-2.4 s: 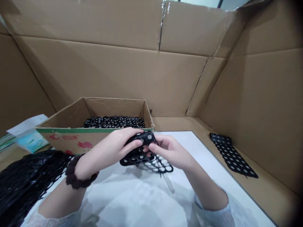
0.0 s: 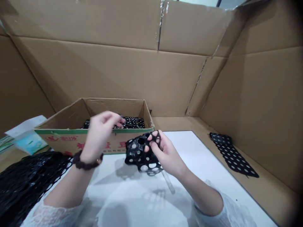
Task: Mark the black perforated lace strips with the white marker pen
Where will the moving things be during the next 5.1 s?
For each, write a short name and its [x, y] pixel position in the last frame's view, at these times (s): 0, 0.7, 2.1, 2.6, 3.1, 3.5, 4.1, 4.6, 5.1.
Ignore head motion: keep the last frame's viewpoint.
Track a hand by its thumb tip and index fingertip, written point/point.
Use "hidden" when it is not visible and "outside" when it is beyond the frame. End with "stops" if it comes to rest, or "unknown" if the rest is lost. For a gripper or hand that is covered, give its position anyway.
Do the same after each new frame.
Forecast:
black perforated lace strip: [142, 153] [148, 155] [143, 165] [140, 164] [139, 162] [148, 168] [150, 168] [149, 165] [150, 154]
left hand: [118, 120]/[122, 122] [143, 142]/[144, 136] [144, 146]/[147, 134] [114, 116]/[117, 118] [135, 134]/[137, 128] [143, 143]/[145, 149] [111, 114]/[109, 107] [141, 140]/[142, 146] [131, 129]/[134, 122]
right hand: [151, 140]/[151, 140] [145, 142]/[149, 141] [147, 142]/[146, 148] [147, 144]/[147, 152] [146, 141]/[142, 147] [143, 145]/[145, 149] [150, 139]/[155, 144] [149, 144]/[154, 142] [156, 136]/[158, 136]

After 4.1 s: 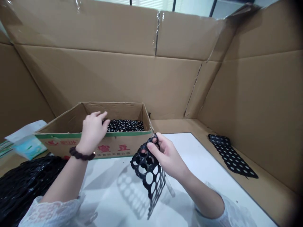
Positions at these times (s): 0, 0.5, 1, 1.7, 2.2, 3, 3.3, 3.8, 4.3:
black perforated lace strip: [148, 170] [147, 167] [149, 157] [153, 167] [143, 166] [147, 174] [145, 179] [144, 170] [148, 164]
left hand: [110, 117]/[109, 111] [140, 142]/[140, 149] [130, 132]/[133, 125] [138, 139]/[139, 147] [122, 127]/[125, 122] [143, 152]/[144, 140] [143, 154]/[145, 153] [117, 122]/[116, 114] [145, 149]/[146, 144]
right hand: [149, 142]/[154, 146] [147, 146]/[152, 144] [154, 138]/[156, 138] [146, 147]/[146, 146] [141, 160]/[138, 158] [144, 150]/[144, 156] [143, 152]/[144, 163] [148, 142]/[141, 145] [145, 148]/[145, 150]

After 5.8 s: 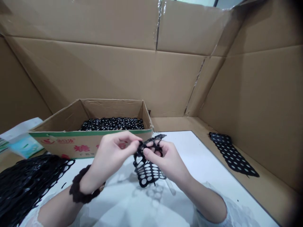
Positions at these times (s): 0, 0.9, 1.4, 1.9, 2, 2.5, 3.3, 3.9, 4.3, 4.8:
black perforated lace strip: [149, 164] [149, 157] [150, 161] [150, 162] [149, 161] [150, 167] [146, 172] [153, 176] [151, 185] [149, 176]
small black ring: hidden hidden [141, 143] [109, 109] hidden hidden hidden hidden hidden hidden
left hand: [135, 139]/[138, 140] [142, 150]/[144, 142] [141, 143]/[144, 141] [106, 111]/[110, 110] [107, 116]/[110, 117] [69, 189]/[74, 182] [110, 118]/[112, 117] [143, 151]/[148, 135] [146, 152]/[150, 146] [109, 113]/[110, 109]
right hand: [145, 149]/[144, 149] [150, 140]/[149, 140] [146, 145]/[144, 144] [145, 149]/[146, 149] [146, 147]/[146, 147] [147, 149]/[146, 146] [142, 165]/[139, 158] [149, 148]/[147, 153] [144, 156]/[146, 166] [148, 148]/[147, 159]

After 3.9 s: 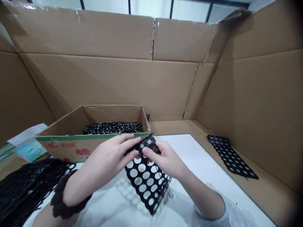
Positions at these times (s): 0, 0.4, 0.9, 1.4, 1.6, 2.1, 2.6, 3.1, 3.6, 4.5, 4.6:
black perforated lace strip: [147, 175] [145, 183] [143, 175] [147, 177] [142, 174] [148, 171] [147, 169] [143, 165] [146, 161] [148, 168] [149, 162]
left hand: [138, 151]/[143, 137] [141, 152]/[145, 147] [108, 118]/[110, 114] [143, 148]/[145, 143] [127, 132]/[132, 135] [118, 128]/[121, 119] [141, 149]/[144, 144] [118, 127]/[121, 126] [129, 138]/[132, 130] [134, 140]/[138, 140] [115, 129]/[118, 126]
right hand: [143, 148]/[142, 153] [140, 156]/[142, 166] [143, 149]/[142, 159] [145, 147]/[141, 154] [144, 150]/[140, 157] [149, 140]/[142, 143] [144, 147]/[143, 148] [145, 149]/[144, 151] [150, 140]/[145, 138] [144, 149]/[144, 148] [145, 149]/[145, 149]

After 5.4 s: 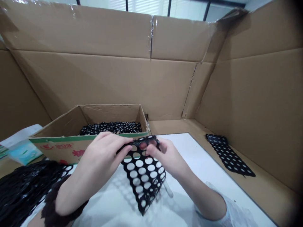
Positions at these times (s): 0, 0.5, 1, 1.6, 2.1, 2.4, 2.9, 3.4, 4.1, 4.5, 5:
black perforated lace strip: [143, 173] [138, 185] [139, 173] [143, 178] [143, 182] [139, 177] [140, 175] [141, 179] [142, 175] [141, 165] [142, 171]
small black ring: hidden [140, 150] [100, 121] hidden hidden hidden hidden hidden hidden hidden hidden
left hand: [132, 150]/[135, 143] [139, 149]/[141, 150] [102, 121]/[106, 116] [138, 149]/[141, 140] [141, 149]/[144, 150] [122, 133]/[125, 130] [117, 133]/[122, 122] [136, 152]/[142, 145] unknown
right hand: [145, 148]/[141, 149] [142, 152]/[139, 161] [143, 152]/[139, 161] [145, 144]/[139, 147] [142, 149]/[137, 155] [143, 147]/[140, 154] [148, 141]/[141, 146] [138, 151]/[137, 151] [141, 150]/[140, 153] [142, 138]/[137, 139] [135, 145]/[137, 145]

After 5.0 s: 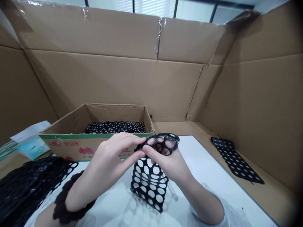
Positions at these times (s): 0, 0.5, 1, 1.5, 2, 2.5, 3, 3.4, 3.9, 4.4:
black perforated lace strip: [151, 172] [149, 173] [147, 169] [144, 177] [146, 181] [145, 179] [145, 175] [145, 179] [147, 175] [146, 178]
left hand: [142, 153]/[147, 141] [136, 151]/[143, 142] [121, 131]/[128, 131] [126, 132]/[132, 121] [140, 149]/[144, 139] [134, 136]/[136, 141] [117, 120]/[118, 113] [142, 146]/[146, 141] [116, 120]/[121, 122] [137, 136]/[140, 137]
right hand: [144, 145]/[146, 146] [143, 149]/[141, 147] [141, 151]/[137, 148] [134, 159]/[133, 159] [144, 144]/[139, 152] [144, 148]/[140, 159] [151, 135]/[145, 145] [145, 145]/[143, 146] [149, 145]/[149, 147] [146, 146]/[144, 149]

